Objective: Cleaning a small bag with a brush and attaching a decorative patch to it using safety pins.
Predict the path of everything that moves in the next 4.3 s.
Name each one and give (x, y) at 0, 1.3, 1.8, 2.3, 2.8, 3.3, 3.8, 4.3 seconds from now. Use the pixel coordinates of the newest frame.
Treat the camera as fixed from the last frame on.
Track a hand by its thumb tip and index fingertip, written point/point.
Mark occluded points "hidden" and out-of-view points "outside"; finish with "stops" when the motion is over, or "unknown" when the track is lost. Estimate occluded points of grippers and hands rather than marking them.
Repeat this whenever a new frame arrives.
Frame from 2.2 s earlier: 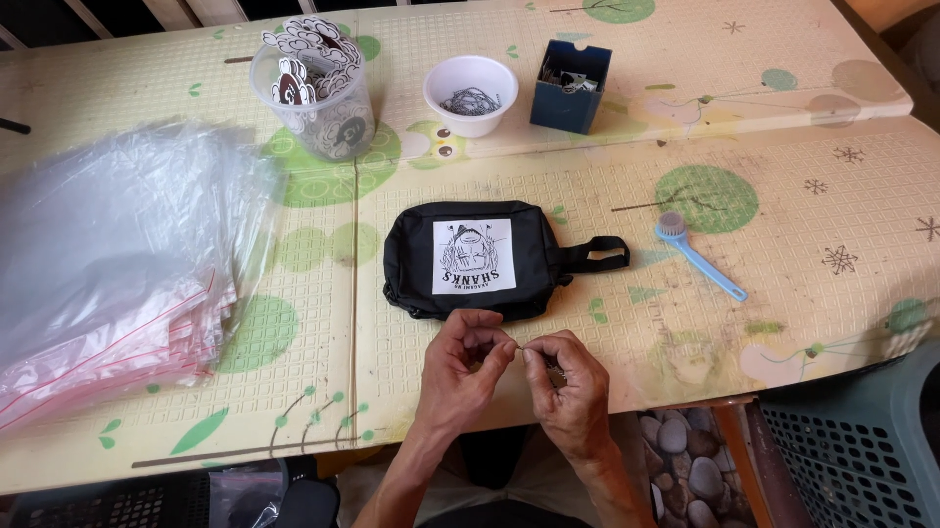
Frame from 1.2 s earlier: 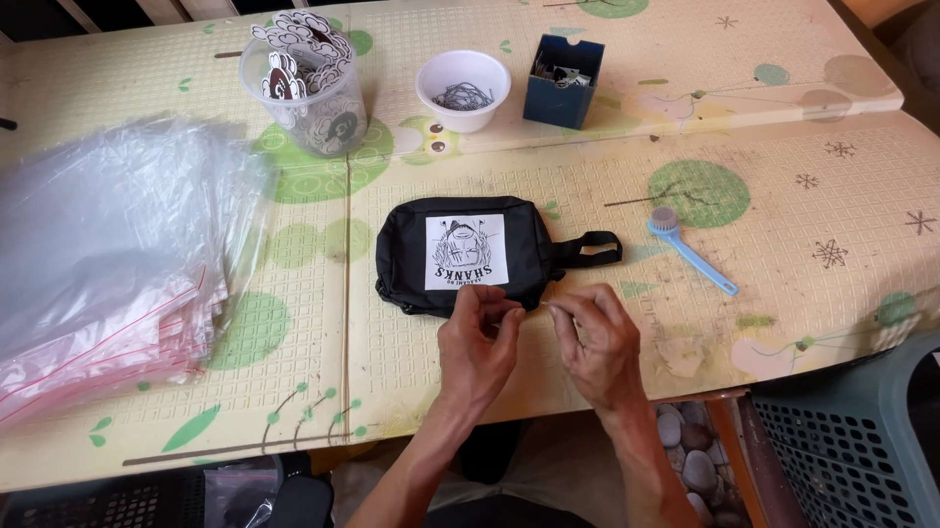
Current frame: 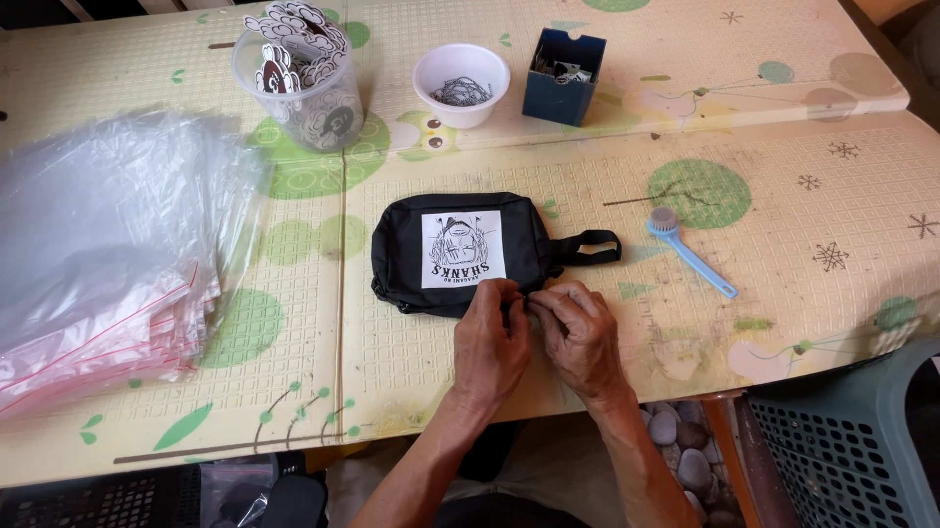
thin gray string: (526, 298) (506, 280) (509, 283) stops
left hand: (516, 301)/(513, 289) (496, 280)/(498, 270) (502, 278)/(495, 267) (504, 281)/(499, 274) stops
right hand: (534, 301)/(527, 302) (515, 283)/(514, 286) (511, 286)/(510, 285) (522, 288)/(520, 289) (508, 291)/(506, 284) (512, 287)/(508, 288) stops

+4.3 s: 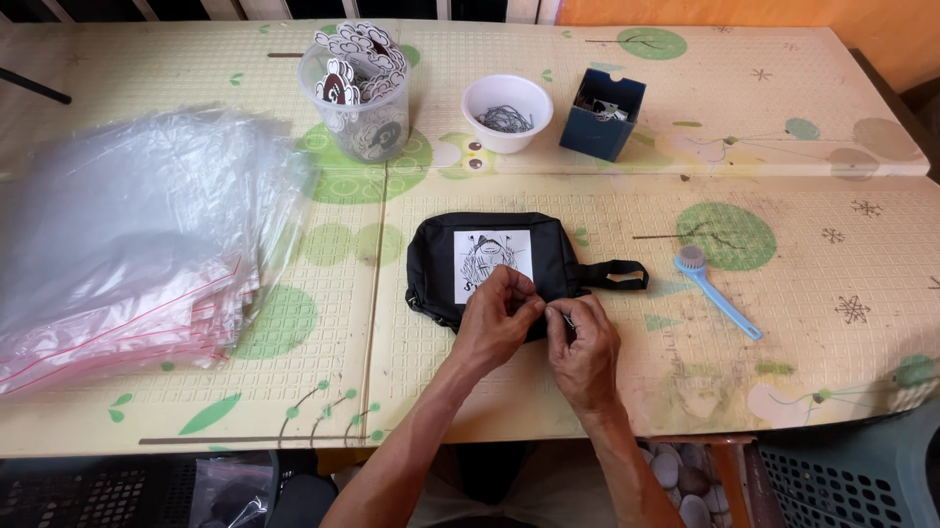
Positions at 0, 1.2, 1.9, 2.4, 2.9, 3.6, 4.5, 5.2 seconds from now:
thin gray string: (548, 305) hidden hidden hidden hidden hidden (572, 310) (573, 313)
brown and white cartoon die-cut tag: hidden hidden outside (479, 221) (503, 294) (525, 288) (539, 308) (545, 311)
left hand: (539, 305)/(532, 294) (351, 29)/(350, 24) outside (429, 219)/(462, 203) (492, 276)/(492, 271) (531, 295)/(520, 295) (537, 312)/(530, 322) (539, 319)/(532, 324)

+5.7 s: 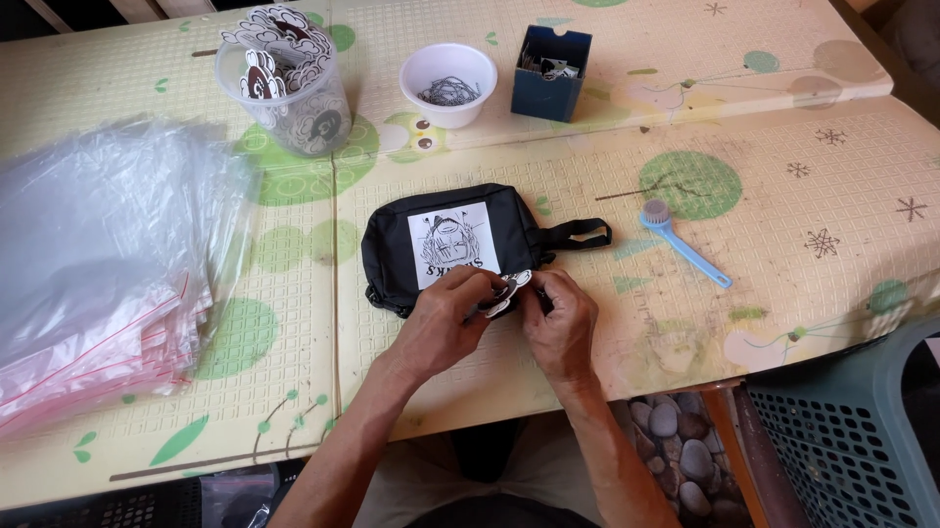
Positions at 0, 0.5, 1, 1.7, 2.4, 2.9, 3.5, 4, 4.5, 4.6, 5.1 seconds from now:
brown and white cartoon die-cut tag: (505, 293) (505, 296) (511, 298) (512, 313) (494, 270) (489, 265) (497, 278) stops
left hand: (489, 307)/(485, 308) (498, 278)/(503, 266) (506, 279)/(504, 247) (505, 290)/(511, 278) (507, 290)/(502, 295) (502, 281)/(500, 291) (509, 312)/(511, 282) (507, 297)/(511, 288) stops
right hand: (523, 280)/(520, 285) (525, 280)/(521, 283) (528, 281)/(522, 281) (542, 294)/(516, 291) (515, 300)/(507, 295) (509, 285)/(500, 285) (512, 285)/(507, 284) (514, 286)/(512, 286) (518, 296)/(515, 292) (522, 306)/(528, 283) (533, 278)/(536, 263)

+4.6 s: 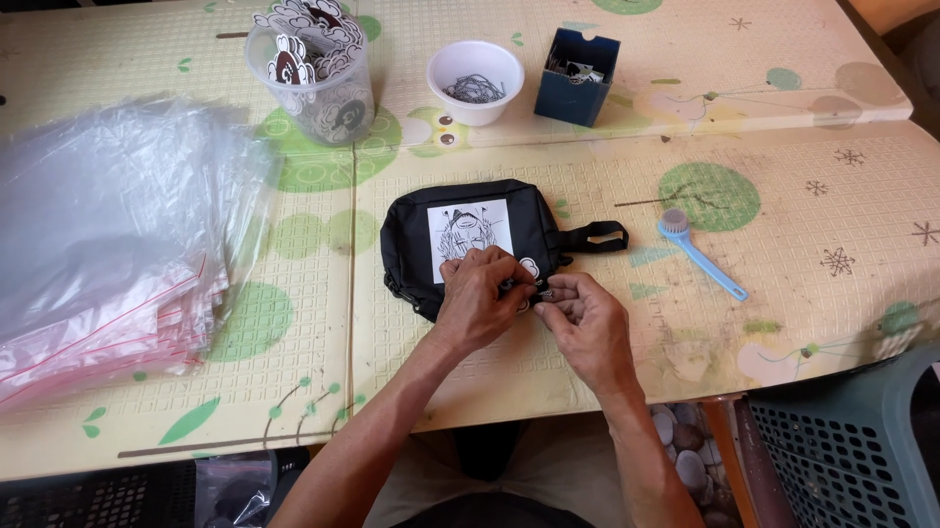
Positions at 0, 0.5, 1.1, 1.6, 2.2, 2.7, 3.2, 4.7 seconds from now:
right hand: (541, 306)/(548, 284) (554, 279)/(558, 264) (540, 276)/(534, 264) (554, 289)/(547, 290) (546, 289)/(536, 294) (547, 289)/(535, 292) (539, 290)/(537, 292) (529, 295)/(535, 301)

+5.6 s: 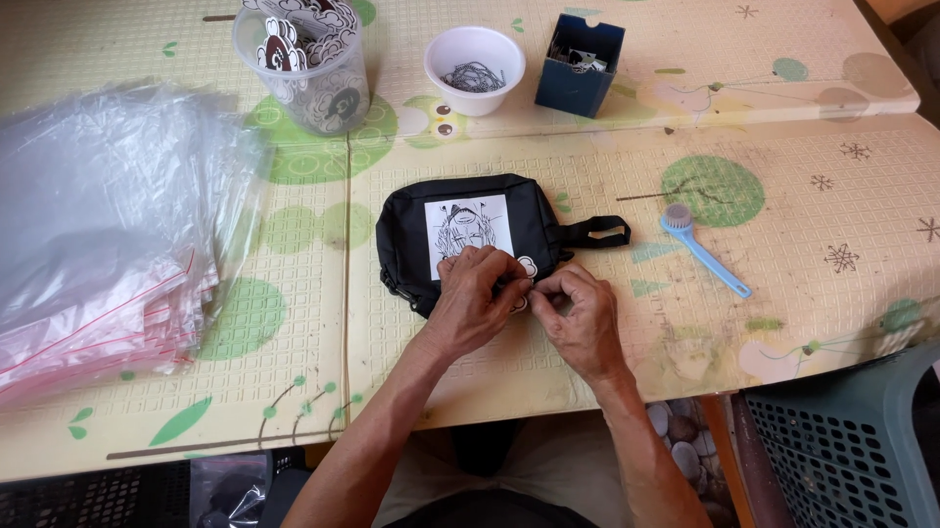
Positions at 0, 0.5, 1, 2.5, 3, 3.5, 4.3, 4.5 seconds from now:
thin gray string: (530, 289) (530, 288) (531, 289) (537, 296) (537, 293) (546, 288) stops
right hand: (530, 292)/(532, 296) (531, 289)/(530, 292) (533, 288)/(531, 293) (550, 309)/(553, 294) (554, 303)/(546, 304) (560, 290)/(557, 292) (562, 280)/(574, 266) (570, 279)/(576, 262)

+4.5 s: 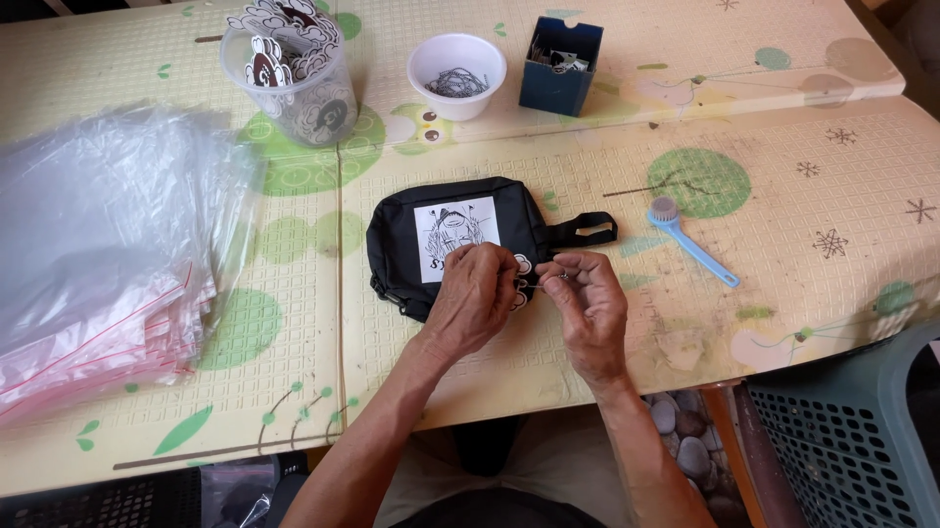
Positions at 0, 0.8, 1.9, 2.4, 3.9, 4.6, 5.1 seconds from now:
thin gray string: (535, 285) (522, 277) (538, 314) (522, 295) stops
left hand: (513, 273)/(509, 275) (521, 292)/(524, 278) stops
right hand: (553, 276)/(559, 259) (528, 276)/(532, 256) (548, 284)/(537, 284) (526, 297)/(524, 303) (533, 282)/(529, 284) (534, 289)/(526, 286) (534, 290)/(527, 290)

